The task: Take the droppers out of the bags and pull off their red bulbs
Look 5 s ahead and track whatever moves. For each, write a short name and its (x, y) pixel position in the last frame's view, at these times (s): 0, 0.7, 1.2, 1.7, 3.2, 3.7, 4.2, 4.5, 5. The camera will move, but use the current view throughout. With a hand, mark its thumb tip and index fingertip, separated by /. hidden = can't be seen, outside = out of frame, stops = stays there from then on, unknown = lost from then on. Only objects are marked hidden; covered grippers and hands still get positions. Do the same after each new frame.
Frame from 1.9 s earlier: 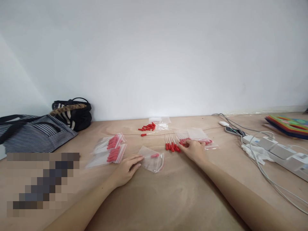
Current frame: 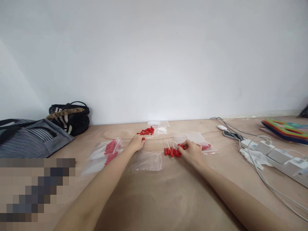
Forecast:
clear zip bag: (148, 162) (148, 162) (154, 166) (177, 148) (198, 138) stops
clear zip bag: (182, 141) (182, 141) (182, 141) (182, 141) (182, 141) (186, 144) (187, 143) (186, 141) (147, 168)
dropper with red bulb: (144, 139) (159, 146) (157, 150) (152, 147) (166, 149) (167, 150) (166, 152) (165, 155) (164, 155)
left hand: (146, 140)/(146, 137) (160, 146)/(160, 148) (149, 172)/(152, 161) (150, 149)/(150, 143) (168, 159)/(170, 151) (168, 160)/(170, 152) (168, 160)/(170, 150) (169, 161)/(168, 150) (147, 157)/(145, 155)
right hand: (180, 146)/(181, 148) (179, 147)/(179, 153) (166, 159)/(161, 161) (186, 147)/(182, 147) (183, 156)/(173, 149) (187, 149)/(187, 153) (191, 142)/(189, 142) (194, 140)/(193, 140) (157, 174)/(154, 175)

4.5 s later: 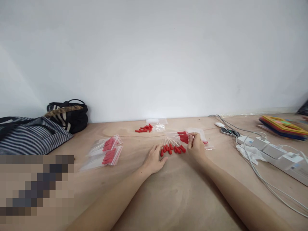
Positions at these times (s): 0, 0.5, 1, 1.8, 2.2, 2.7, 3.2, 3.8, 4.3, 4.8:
clear zip bag: (181, 137) (141, 161) (138, 163) (143, 154) (143, 154) (143, 151) (143, 151) (142, 151) (143, 157) (142, 158)
left hand: (166, 158)/(166, 146) (144, 153)/(142, 152) (142, 182)/(145, 169) (146, 163)/(143, 166) (149, 168)/(146, 166) (150, 158)/(149, 166) (146, 159)/(146, 165) (146, 158)/(145, 164) (141, 157)/(141, 162) (142, 164)/(143, 157)
right hand: (191, 136)/(190, 136) (154, 169)/(151, 171) (156, 180)/(155, 168) (157, 165)/(154, 158) (156, 160)/(155, 161) (157, 159)/(155, 162) (153, 164)/(150, 162) (149, 162)/(149, 164) (155, 165)/(157, 167) (152, 165)/(150, 156)

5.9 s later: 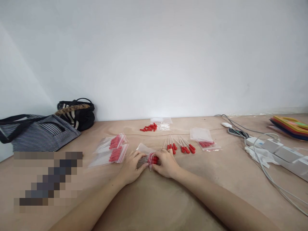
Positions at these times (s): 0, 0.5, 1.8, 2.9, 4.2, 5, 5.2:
bunch of droppers with red bulbs: (155, 159) (161, 157) (194, 143) (190, 149) (190, 149) (190, 149) hidden
dropper with red bulb: hidden hidden (163, 148) hidden (170, 152) stops
bunch of droppers with red bulbs: hidden hidden (155, 158) (155, 158) (156, 165) (195, 141) (190, 144)
right hand: (152, 166)/(154, 162) (160, 162)/(160, 160) (191, 145)/(193, 149) (188, 145)/(191, 148) (156, 169)/(155, 166) (193, 143)/(194, 141) (188, 145)/(188, 144)

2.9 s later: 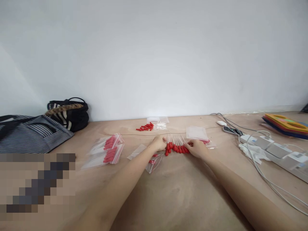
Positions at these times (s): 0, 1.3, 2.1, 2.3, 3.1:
bunch of droppers with red bulbs: (153, 159) (152, 165) (191, 140) (186, 143) (187, 148)
right hand: (185, 144)/(187, 147) (152, 169)/(151, 166) (189, 142)/(190, 140) (184, 144)/(184, 143) (159, 169)/(153, 158)

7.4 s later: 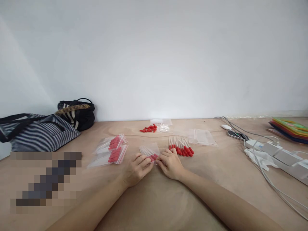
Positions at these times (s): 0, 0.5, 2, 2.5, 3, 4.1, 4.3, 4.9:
clear zip bag: (150, 153) (152, 153) (151, 161) (150, 162) stops
left hand: (149, 164)/(154, 166) (151, 163)/(152, 166) (145, 171)/(149, 169) (146, 169)/(148, 169) (145, 169)/(147, 168) (145, 170)/(142, 168) stops
right hand: (158, 161)/(158, 163) (154, 162)/(154, 163) (160, 167)/(161, 165) (157, 171)/(159, 165) (156, 173)/(157, 168) (159, 172)/(157, 165) (159, 173)/(156, 164) (158, 167)/(159, 163)

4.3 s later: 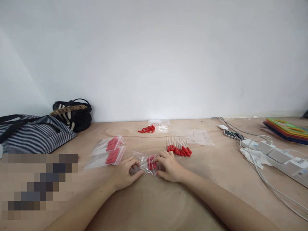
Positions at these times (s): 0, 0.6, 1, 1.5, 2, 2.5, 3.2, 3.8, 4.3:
dropper with red bulb: hidden hidden hidden (159, 165) (169, 165) (197, 142) (193, 143) (193, 148) (193, 148)
bunch of droppers with red bulbs: hidden hidden hidden hidden (156, 168) (156, 168) (156, 168) (155, 168) (163, 168)
right hand: (157, 174)/(154, 165) (156, 168)/(157, 164) (156, 171)/(154, 164) (154, 172)/(155, 167) (171, 169)/(170, 166) (195, 143)/(197, 144) (190, 144)/(190, 145) (157, 174)/(161, 166) (162, 173)/(161, 169)

